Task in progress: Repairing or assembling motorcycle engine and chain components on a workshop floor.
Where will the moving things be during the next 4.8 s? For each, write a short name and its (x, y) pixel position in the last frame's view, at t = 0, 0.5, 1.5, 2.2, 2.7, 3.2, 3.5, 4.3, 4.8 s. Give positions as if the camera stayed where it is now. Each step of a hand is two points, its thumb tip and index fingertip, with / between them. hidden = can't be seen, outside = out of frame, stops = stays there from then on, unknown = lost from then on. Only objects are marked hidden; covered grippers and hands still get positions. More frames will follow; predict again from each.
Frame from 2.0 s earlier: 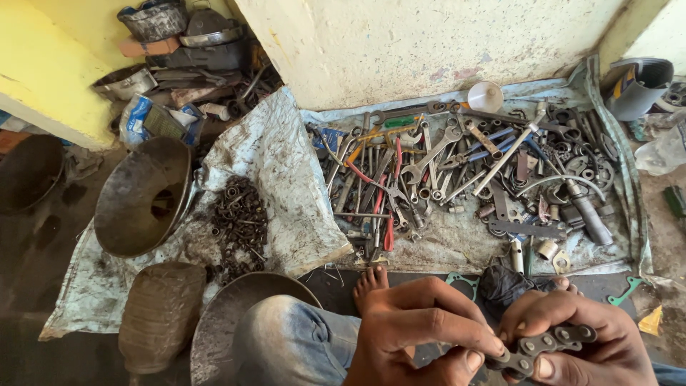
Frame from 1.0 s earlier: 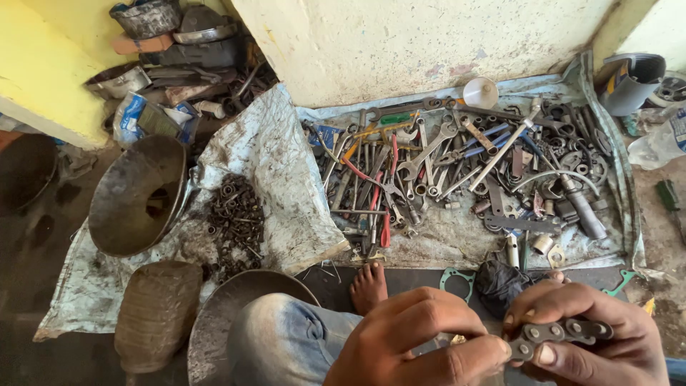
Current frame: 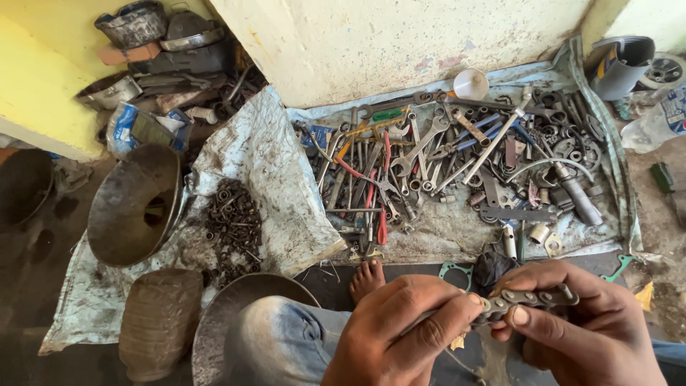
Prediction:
short roller chain: (521, 300) (519, 275) hidden (487, 285) (543, 305) (595, 329) (591, 331) (601, 339) (557, 332)
left hand: (458, 323)/(472, 301) (494, 275)/(506, 256) (539, 303)/(534, 304) (478, 279)/(475, 278) (548, 297)/(547, 298) (592, 331)/(591, 330) (583, 332)/(583, 332) (585, 331)/(588, 328) (547, 321)/(547, 320)
right hand: (522, 311)/(514, 290) (536, 282)/(537, 280) outside (511, 309)/(513, 293) outside outside outside outside outside

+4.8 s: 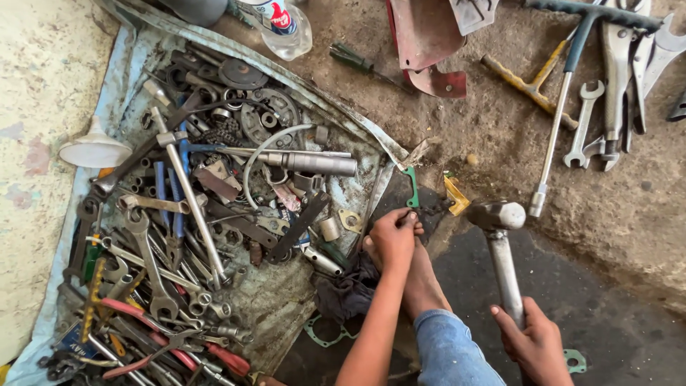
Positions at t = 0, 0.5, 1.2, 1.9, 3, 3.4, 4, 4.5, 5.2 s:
steel hammer: (503, 254) (477, 255) (462, 257) (470, 254) (482, 256) (483, 255) (483, 256) (483, 256) (477, 268)
left hand: (415, 214)/(415, 209) (413, 218)/(412, 212) (414, 214)/(415, 215) (416, 218)/(412, 214) (422, 227)/(424, 216) stops
right hand: (496, 311)/(507, 319) (481, 309)/(499, 309) (467, 303)/(482, 298) (472, 302)/(486, 296) (487, 306)/(502, 305) (488, 307)/(502, 304) (488, 307)/(504, 305) (488, 307)/(503, 306) (484, 317)/(499, 314)

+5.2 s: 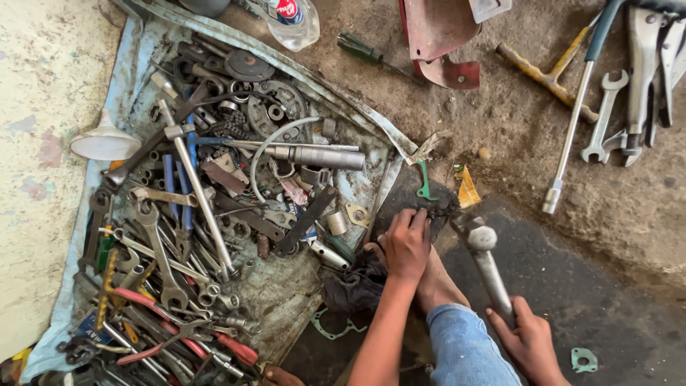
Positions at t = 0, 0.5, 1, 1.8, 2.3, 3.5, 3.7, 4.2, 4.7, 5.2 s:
short roller chain: (437, 214) (433, 215) (430, 214) (438, 207) (439, 206) (442, 208) (429, 209) (424, 205) (421, 214) (432, 220)
steel hammer: (486, 263) (458, 259) (459, 257) (455, 257) (455, 258) (463, 279) (457, 260) (515, 281) stops
left hand: (427, 222)/(423, 209) (422, 226)/(423, 210) (423, 222)/(423, 210) (421, 222)/(420, 212) (419, 222)/(421, 211) (422, 220)/(421, 211) (423, 220)/(422, 212) (422, 220)/(416, 211) (411, 226)/(418, 220) (415, 234)/(422, 238)
right hand: (491, 312)/(506, 309) (479, 308)/(488, 299) (484, 305)/(492, 293) (483, 305)/(495, 294) (485, 307)/(497, 297) (487, 320)/(497, 309) (485, 312)/(498, 303) (520, 336)/(535, 331) (524, 332)/(543, 336) (525, 332)/(543, 334)

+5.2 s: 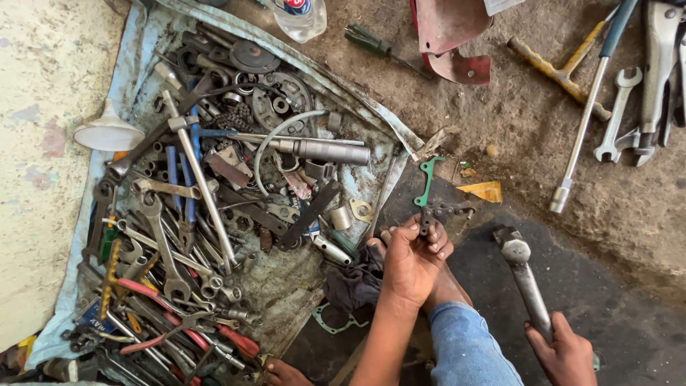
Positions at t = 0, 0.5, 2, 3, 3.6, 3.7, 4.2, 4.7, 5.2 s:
short roller chain: (435, 213) (436, 218) (399, 228) (394, 229) (402, 231) (400, 232) (406, 234) (411, 234) (413, 234)
steel hammer: (522, 274) (523, 273) (519, 283) (486, 263) stops
small chain link plate: hidden (440, 202) (440, 202) hidden (416, 240) stops
left hand: (418, 228)/(425, 232) (430, 225)/(429, 228) (383, 235)/(388, 234) (378, 238)/(382, 237) (385, 236)/(390, 238) (387, 236)/(392, 238) (397, 242)/(401, 243) (401, 247)/(406, 249) (402, 248)/(409, 249)
right hand: (528, 329)/(547, 331) (530, 327)/(548, 327) (500, 311)/(517, 312) (444, 220)/(448, 214) (426, 248)/(423, 236) stops

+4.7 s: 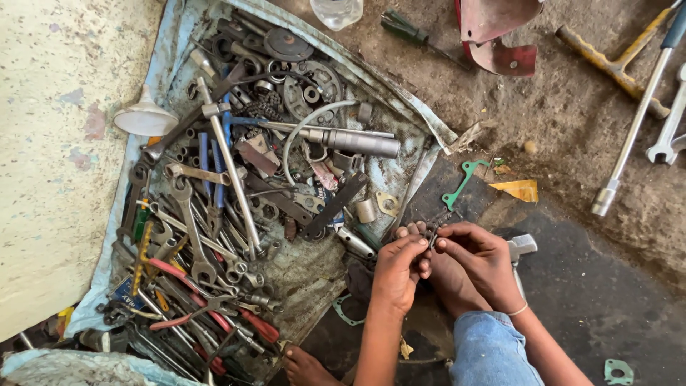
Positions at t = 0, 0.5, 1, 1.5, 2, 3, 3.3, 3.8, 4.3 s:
short roller chain: (432, 229) (434, 229) (437, 229) (440, 230) (439, 231) (446, 230) (445, 230) (445, 227) (462, 216)
left hand: (421, 242)/(427, 244) (422, 243)/(429, 244) (428, 240)/(436, 241) (435, 240)/(444, 241) (433, 242)/(441, 245) (435, 240)/(438, 226) (438, 239)/(434, 224) (439, 231)/(436, 224) (459, 214)/(459, 212)
right hand: (445, 244)/(443, 232) (444, 244)/(443, 236) (448, 242)/(448, 233) (450, 242)/(451, 234) (448, 243)/(450, 237) (450, 241)/(447, 221) (448, 242)/(447, 222) (457, 234)/(451, 219) (474, 215)/(472, 203)

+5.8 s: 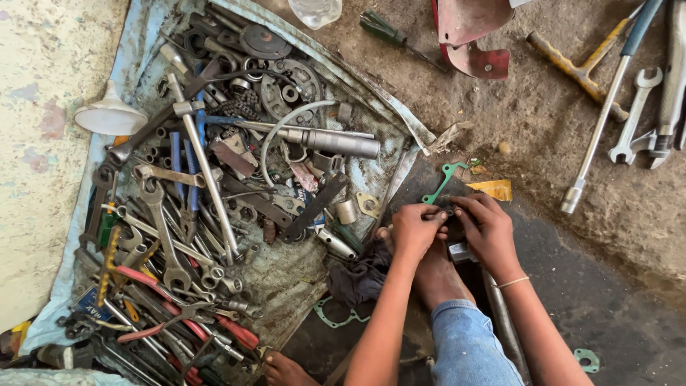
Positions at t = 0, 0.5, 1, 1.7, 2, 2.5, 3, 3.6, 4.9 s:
left hand: (445, 213)/(444, 211) (444, 211)/(443, 210) (443, 211)/(442, 211) (428, 220)/(423, 204) (436, 219)/(437, 201) (441, 215)/(435, 204) (447, 218)/(440, 212) (448, 205)/(439, 204) (452, 205)/(441, 205)

